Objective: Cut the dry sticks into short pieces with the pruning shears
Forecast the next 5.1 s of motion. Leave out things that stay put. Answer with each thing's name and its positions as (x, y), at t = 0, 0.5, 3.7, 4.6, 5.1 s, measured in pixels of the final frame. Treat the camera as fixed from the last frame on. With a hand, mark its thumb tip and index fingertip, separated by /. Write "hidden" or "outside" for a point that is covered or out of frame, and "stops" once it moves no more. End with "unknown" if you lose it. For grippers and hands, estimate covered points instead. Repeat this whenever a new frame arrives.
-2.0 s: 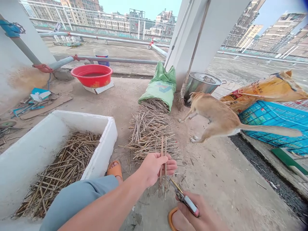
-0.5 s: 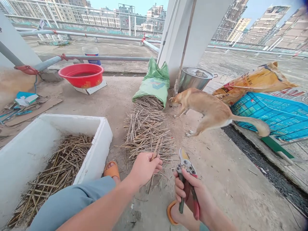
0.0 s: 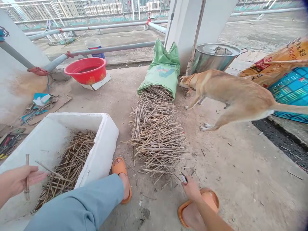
pruning shears: (184, 179) (189, 185) hidden hidden (190, 224)
short tan stick: (139, 156) (120, 150) (165, 179) stops
right hand: (181, 181)/(182, 180) (187, 188)/(188, 190) unknown

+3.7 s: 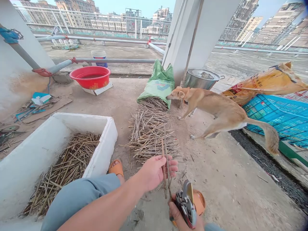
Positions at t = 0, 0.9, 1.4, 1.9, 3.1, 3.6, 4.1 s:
pruning shears: hidden hidden (181, 201) (194, 173) (163, 184) (174, 184) hidden
short tan stick: (164, 167) (163, 169) (163, 168) (169, 161) (144, 157) (153, 160) (160, 167)
thin brown stick: (167, 167) (166, 166) (166, 167) (180, 159) (149, 158) (157, 159) (165, 167)
left hand: (167, 158)/(172, 159) (168, 162)/(172, 161) (168, 160)/(171, 161) (161, 169)/(169, 169) (146, 154)/(145, 152) (154, 149)/(154, 148) (168, 158)/(169, 159)

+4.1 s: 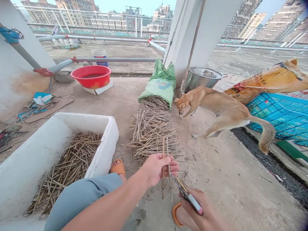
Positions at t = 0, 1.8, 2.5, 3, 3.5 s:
pruning shears: hidden (180, 187) (192, 183) (191, 178) (198, 178)
short tan stick: (163, 167) (156, 150) (160, 153) (174, 171) (170, 167)
thin brown stick: (168, 167) (162, 152) (166, 159) (172, 180) (170, 172)
left hand: (171, 157)/(172, 158) (166, 151)/(168, 150) (171, 154)/(170, 153) (187, 171)/(184, 179) (179, 167)/(178, 169)

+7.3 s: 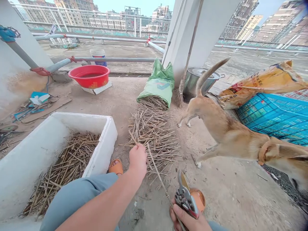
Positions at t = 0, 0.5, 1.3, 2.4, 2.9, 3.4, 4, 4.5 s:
pruning shears: hidden (225, 171) (164, 156) hidden (180, 196) (185, 201) (187, 184) (194, 165)
short tan stick: (146, 152) (134, 146) (141, 149) (159, 163) (159, 163) (163, 162) (165, 158) (170, 161)
thin grey-brown stick: hidden hidden hidden (166, 161) (166, 161) (166, 158) (167, 158) (177, 158)

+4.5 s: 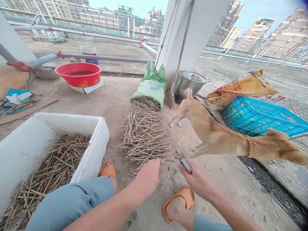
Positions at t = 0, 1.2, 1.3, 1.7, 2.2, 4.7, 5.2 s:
pruning shears: (184, 164) (155, 178) (158, 180) (173, 189) (176, 191) hidden (191, 200)
short tan stick: (163, 160) (136, 154) (136, 153) (151, 158) (151, 158) (157, 165) (133, 148)
thin grey-brown stick: (168, 157) (141, 156) (142, 154) (156, 161) (156, 164) hidden hidden
long dry stick: hidden hidden hidden hidden hidden (160, 170) (165, 182)
left hand: (153, 171)/(159, 173) (139, 151)/(140, 149) (139, 149)/(140, 147) (157, 152)/(159, 152) (159, 153)/(161, 152) (161, 163)/(165, 161) (143, 152)/(142, 149)
right hand: (179, 165)/(187, 172) (147, 175)/(147, 190) unknown

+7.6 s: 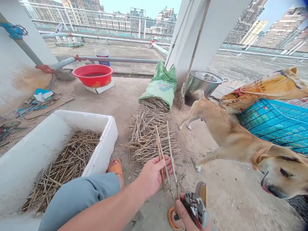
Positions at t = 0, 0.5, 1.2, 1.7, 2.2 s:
pruning shears: hidden (199, 204) (192, 211) (256, 205) (196, 174)
short tan stick: (161, 164) (162, 166) (163, 166) (140, 146) (136, 149)
pair of long pale sticks: (169, 164) (172, 163) (169, 163) (207, 174) hidden
left hand: (167, 160)/(168, 157) (166, 160)/(169, 159) (168, 159)/(171, 157) (148, 148)/(148, 147) (137, 143)/(138, 140)

